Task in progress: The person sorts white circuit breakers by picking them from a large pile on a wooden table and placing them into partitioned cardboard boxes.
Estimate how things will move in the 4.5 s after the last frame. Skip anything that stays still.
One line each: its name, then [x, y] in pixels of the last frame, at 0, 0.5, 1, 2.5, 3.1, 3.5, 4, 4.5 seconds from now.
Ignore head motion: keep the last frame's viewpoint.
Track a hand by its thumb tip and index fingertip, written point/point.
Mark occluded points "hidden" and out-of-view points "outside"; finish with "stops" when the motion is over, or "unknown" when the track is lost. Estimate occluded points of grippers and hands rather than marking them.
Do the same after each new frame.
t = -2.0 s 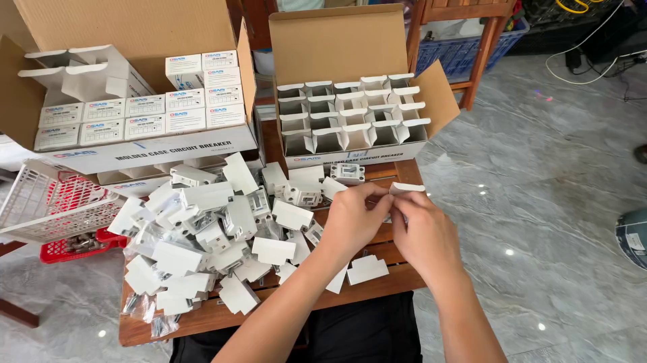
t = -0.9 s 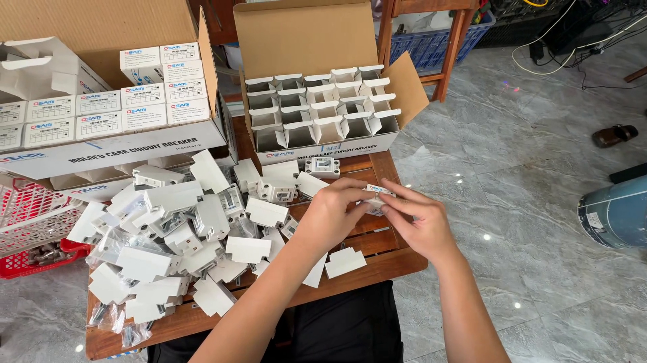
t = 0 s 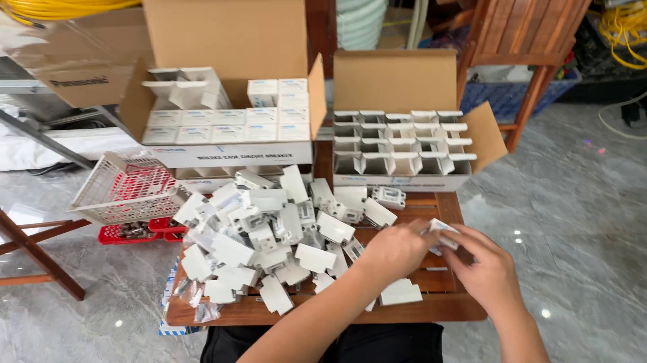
small white product box: [442, 235] [296, 118] [248, 78] hidden [257, 105] stops
small white product box: [188, 95] [188, 95] [188, 95] [228, 76] [425, 253] [408, 255] stops
white circuit breaker: [266, 200] [266, 200] [266, 200] hidden [266, 204] [283, 235] [329, 275] [321, 271]
left hand: [418, 244]/[433, 232] [265, 130]/[270, 124] [251, 117]/[239, 109] [204, 215]/[209, 208] [253, 222]/[259, 196] [267, 244]/[269, 214] [298, 270]/[309, 255] [295, 284]/[316, 267]
right hand: [446, 250]/[443, 233] [306, 137]/[302, 95] [256, 88]/[244, 53] [266, 42]/[258, 43] [434, 228]/[432, 219] [403, 263]/[401, 249] [327, 299]/[331, 275] [315, 301]/[325, 263]

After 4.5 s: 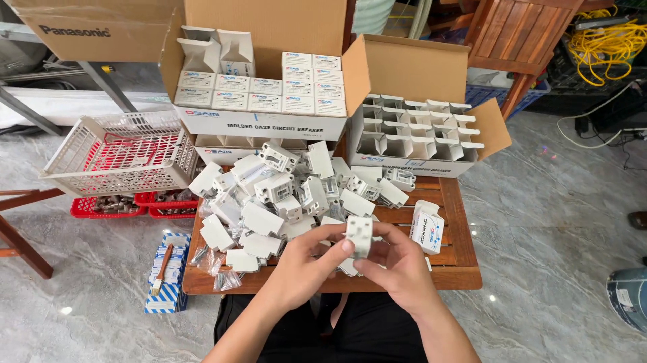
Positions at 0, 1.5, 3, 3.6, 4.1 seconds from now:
white circuit breaker: [359, 236] [377, 250] [377, 235] [377, 238] [369, 229]
left hand: [350, 242]/[358, 231] [362, 270]/[378, 222] [351, 265]/[363, 210] [361, 254]/[376, 211] [372, 247]/[364, 207]
right hand: [354, 263]/[361, 229] [381, 267]/[371, 227] [377, 256]/[382, 216] [386, 249]/[374, 216] [376, 249]/[370, 221]

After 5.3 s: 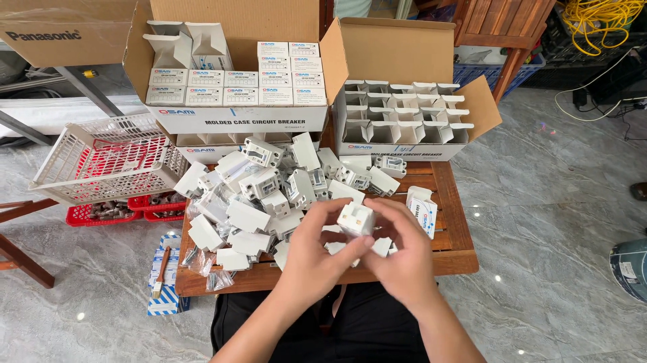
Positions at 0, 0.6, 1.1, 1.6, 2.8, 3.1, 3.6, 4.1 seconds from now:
white circuit breaker: [356, 219] [349, 233] [348, 224] [346, 226] [337, 221] [352, 223] [370, 234] [401, 226]
left hand: [368, 241]/[353, 204] [331, 212]/[334, 202] [332, 201]/[359, 205] [328, 203]/[354, 200] [328, 215]/[346, 206] [330, 218]/[347, 206] [353, 257]/[364, 207] [392, 241]/[401, 228]
right hand: [357, 240]/[366, 203] [354, 240]/[353, 222] [342, 243]/[349, 214] [345, 240]/[346, 211] [347, 239]/[356, 205] [354, 242]/[360, 213] [370, 245]/[368, 213] [421, 237]/[404, 211]

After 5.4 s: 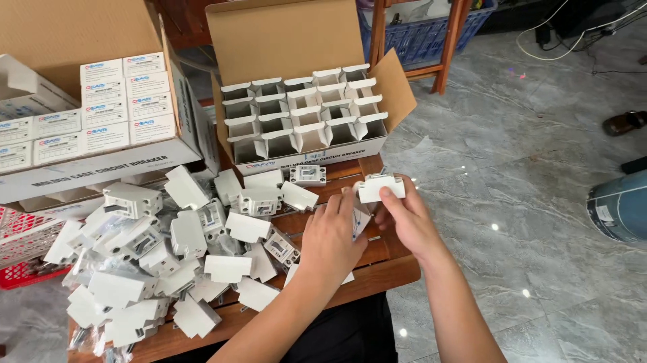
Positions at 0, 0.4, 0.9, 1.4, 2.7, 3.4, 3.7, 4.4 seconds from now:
small white product box: [359, 219] [353, 223] [344, 232] [342, 232] [334, 240] stops
white circuit breaker: [381, 189] [378, 203] [356, 217] [353, 220] [340, 242] stops
small clear bag of screws: hidden hidden hidden hidden [211, 254] [295, 288] stops
left hand: [359, 238]/[347, 193] [356, 241]/[348, 192] [353, 241]/[337, 213] [348, 245]/[335, 227] [219, 260]/[215, 269] [274, 306]/[278, 307] [280, 313]/[285, 309] [283, 307]/[297, 301]
right hand: [384, 187]/[379, 179] [371, 212]/[385, 195] [355, 244]/[365, 222] [356, 250]/[353, 236] [343, 256]/[342, 245] [304, 288]/[298, 271] [305, 293]/[302, 291] [304, 297]/[299, 275]

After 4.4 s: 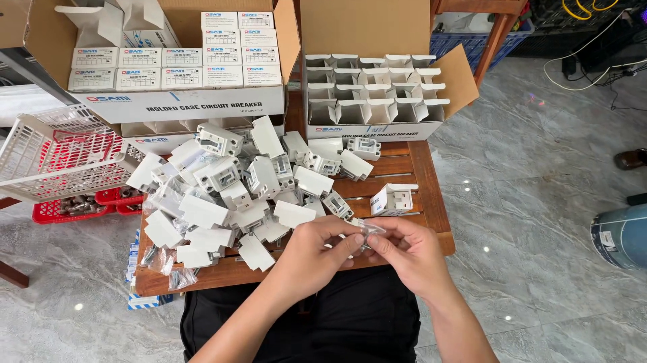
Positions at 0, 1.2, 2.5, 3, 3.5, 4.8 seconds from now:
small clear bag of screws: [369, 232] [366, 243] [364, 237] [371, 243] [369, 236] [390, 197]
left hand: [362, 238]/[370, 238] [362, 240]/[366, 239] [361, 238]/[357, 237] [372, 248]/[373, 240] [369, 239]/[367, 241] [392, 198]/[389, 196]
right hand: [369, 240]/[364, 223] [368, 245]/[374, 233] [362, 246]/[361, 235] [371, 249]/[368, 243] [371, 248]/[371, 238] [411, 202]/[403, 190]

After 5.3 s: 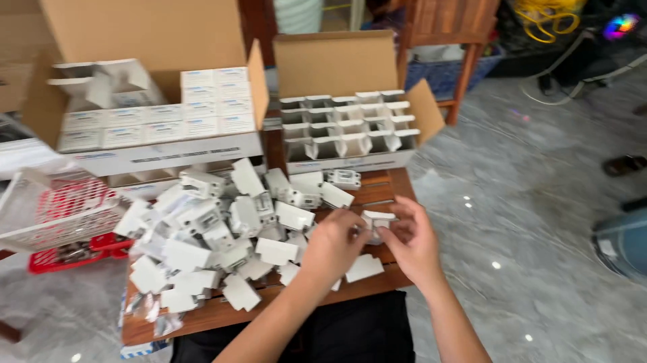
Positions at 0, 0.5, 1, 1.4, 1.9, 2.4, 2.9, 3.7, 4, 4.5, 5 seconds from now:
small white product box: [377, 227] [375, 230] [375, 229] [356, 219] [129, 65] [139, 69] [153, 75] [156, 84] stops
small white product box: [131, 84] [131, 84] [131, 84] [131, 84] [133, 81] [135, 78] [137, 75] [290, 185] [374, 216] [374, 222] [374, 222]
left hand: [368, 236]/[365, 228] [365, 231]/[373, 225] [358, 238]/[368, 234] [340, 225]/[344, 206] [96, 73]/[105, 54] [117, 74]/[126, 68] [110, 73]/[130, 59] [280, 171]/[280, 139] [338, 226]/[333, 201] [305, 291]/[308, 275] [270, 321]/[275, 308]
right hand: [379, 230]/[398, 198] [380, 236]/[376, 228] [380, 238]/[377, 232] [360, 228]/[356, 207] [133, 68]/[114, 28] [138, 67]/[126, 40] [158, 87]/[148, 65] [297, 205]/[301, 166] [372, 220]/[381, 203] [357, 280]/[364, 247] [340, 283]/[352, 257]

